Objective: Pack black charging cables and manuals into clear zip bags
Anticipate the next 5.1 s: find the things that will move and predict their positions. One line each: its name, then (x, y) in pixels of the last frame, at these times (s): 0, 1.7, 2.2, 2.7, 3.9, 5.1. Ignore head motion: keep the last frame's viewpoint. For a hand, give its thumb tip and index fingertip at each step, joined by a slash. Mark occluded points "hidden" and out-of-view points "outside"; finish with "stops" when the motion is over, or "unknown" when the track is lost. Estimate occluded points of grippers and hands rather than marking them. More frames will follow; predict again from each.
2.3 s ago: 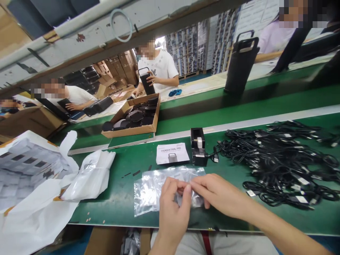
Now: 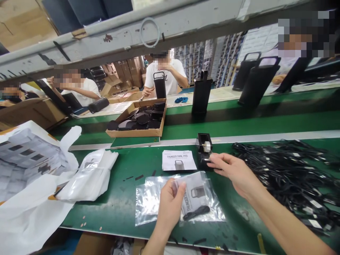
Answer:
white Thunder Trail Pro manual: (178, 160) (175, 160) (217, 215) hidden (229, 215) (220, 222)
clear zip bag: hidden (181, 205) (181, 205) (190, 201) (191, 200) (201, 203)
left hand: (185, 182)/(185, 188) (127, 223)/(138, 218) (188, 204)/(190, 205) (188, 197)/(190, 203) (197, 203)/(199, 206) (202, 209)/(207, 213)
right hand: (210, 156)/(210, 162) (184, 167)/(185, 172) (228, 211)/(240, 230) unknown

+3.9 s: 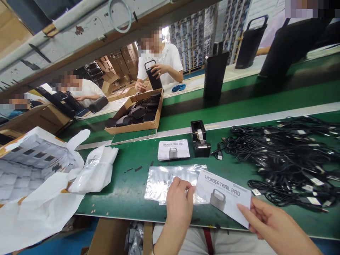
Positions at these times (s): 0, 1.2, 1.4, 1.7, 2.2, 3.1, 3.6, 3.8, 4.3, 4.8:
white Thunder Trail Pro manual: (223, 197) (215, 204) (194, 190) (173, 176) (175, 180) (179, 192) (168, 196) (179, 189) (189, 185) (195, 177)
clear zip bag: (175, 186) (182, 188) (186, 188) (185, 184) (184, 183) (172, 197) hidden (151, 201) (180, 189) (187, 181)
coiled black charging cable: hidden hidden hidden hidden (219, 173) hidden hidden (175, 193) (186, 193) (195, 188)
left hand: (191, 188)/(193, 190) (194, 193)/(199, 197) (199, 193)/(203, 198) (199, 189)/(202, 194) (197, 185)/(199, 191) (175, 173)/(177, 178) (164, 178)/(166, 158) (175, 171)/(175, 175) (181, 170)/(185, 168) (185, 168)/(183, 169)
right hand: (237, 206)/(246, 221) (227, 212)/(236, 230) (207, 197)/(211, 211) (212, 175)/(207, 181) (222, 175)/(218, 170) (180, 184)/(180, 194) (169, 171)/(177, 181) (196, 173)/(193, 156) (200, 166)/(197, 169) (209, 156)/(203, 159)

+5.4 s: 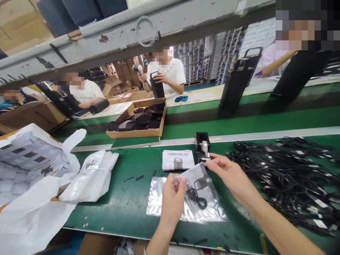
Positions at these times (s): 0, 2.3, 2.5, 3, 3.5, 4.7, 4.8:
white Thunder Trail Pro manual: (178, 159) (247, 218) (245, 212) (233, 213) (202, 203) (183, 199) (181, 200)
left hand: (185, 176)/(184, 183) (204, 204)/(200, 203) (200, 200)/(202, 205) (200, 201)/(204, 207) (211, 210)/(216, 215) (210, 201)/(212, 206) (209, 202)/(212, 206)
right hand: (207, 160)/(208, 168) (264, 214)/(273, 233) (263, 212)/(274, 232) (252, 217)/(264, 240) (220, 213)/(224, 226) (219, 207)/(216, 211) (215, 205)/(211, 206)

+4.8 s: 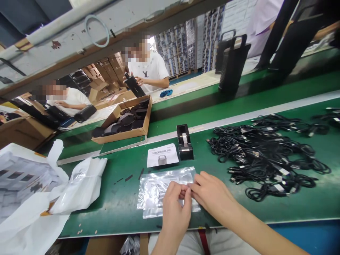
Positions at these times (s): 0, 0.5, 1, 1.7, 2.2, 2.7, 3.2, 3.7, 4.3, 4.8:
white Thunder Trail Pro manual: (165, 193) (162, 193) (164, 198) (159, 192) (157, 191) (173, 187) (176, 185) (174, 181) stops
clear zip bag: (170, 196) (168, 196) (164, 198) (159, 194) (159, 193) (174, 187) (176, 189) (175, 184) (170, 183) (172, 186)
coiled black charging cable: (191, 190) (185, 188) (174, 190) (155, 193) (156, 198) (175, 194) (178, 195) (176, 191) (173, 188) (177, 193)
left hand: (187, 190)/(191, 193) (183, 189)/(187, 192) (157, 174)/(161, 179) (148, 174)/(150, 179) (141, 172)/(151, 170) (161, 174)/(165, 170) (152, 171)/(161, 163) (165, 172)/(167, 177) (160, 171)/(164, 174) (166, 176)/(169, 183)
right hand: (195, 191)/(193, 192) (193, 188)/(187, 191) (163, 185)/(162, 190) (177, 180)/(169, 174) (176, 182)/(174, 167) (182, 171)/(178, 168) (194, 170)/(186, 175) (184, 145)/(187, 150) (187, 163)/(193, 172) (174, 178)/(181, 171)

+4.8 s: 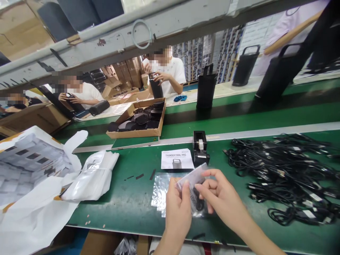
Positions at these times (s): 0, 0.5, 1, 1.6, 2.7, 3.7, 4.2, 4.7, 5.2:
white Thunder Trail Pro manual: (192, 186) (176, 197) hidden hidden hidden hidden hidden hidden hidden
clear zip bag: (193, 191) (178, 201) hidden hidden hidden hidden hidden hidden hidden
coiled black charging cable: (199, 199) (183, 207) hidden hidden hidden hidden hidden hidden hidden
white Thunder Trail Pro manual: (177, 159) (177, 159) (172, 159) (206, 196) (242, 203) (238, 219) (187, 199) (181, 210) (179, 214)
clear zip bag: hidden hidden (189, 198) (189, 198) (187, 196) (190, 199) (187, 202) (184, 209) (183, 212)
coiled black charging cable: hidden hidden hidden hidden hidden (296, 214) (296, 214) (259, 212) (229, 210)
left hand: (188, 179)/(190, 188) (167, 189)/(166, 195) (114, 246)/(114, 240) (189, 188)/(194, 184) (201, 194)/(207, 204) (219, 209)/(224, 215) (222, 203)/(224, 211) (216, 201)/(217, 208) (211, 200)/(214, 203)
right hand: (197, 183)/(202, 177) (195, 202)/(198, 195) (184, 166)/(182, 166) (217, 188)/(215, 187) (259, 209)/(264, 216) (253, 229)/(254, 236) (223, 196)/(220, 196) unknown

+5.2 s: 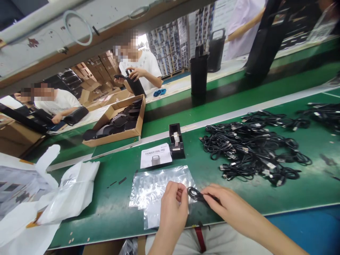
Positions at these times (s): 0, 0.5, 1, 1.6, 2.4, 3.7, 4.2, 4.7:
white Thunder Trail Pro manual: (156, 211) (152, 213) (159, 205) (159, 196) (160, 191) (157, 181) (139, 202) hidden
clear zip bag: (162, 208) (162, 208) (148, 203) (153, 197) (155, 196) (154, 185) (136, 206) hidden
coiled black charging cable: (201, 196) (190, 192) (162, 210) (159, 204) (160, 197) (160, 193) (138, 218) hidden
left hand: (185, 190)/(188, 192) (183, 194)/(187, 198) (130, 180)/(133, 174) (148, 184)/(155, 186) (144, 181)/(147, 168) (151, 174)/(154, 178) (134, 195)/(134, 203) outside
right hand: (203, 193)/(200, 202) (192, 196)/(188, 193) (141, 203)/(149, 198) (167, 188)/(174, 183) (178, 171)/(170, 180) (168, 173)/(175, 184) (163, 195)/(169, 197) (157, 164)/(158, 162)

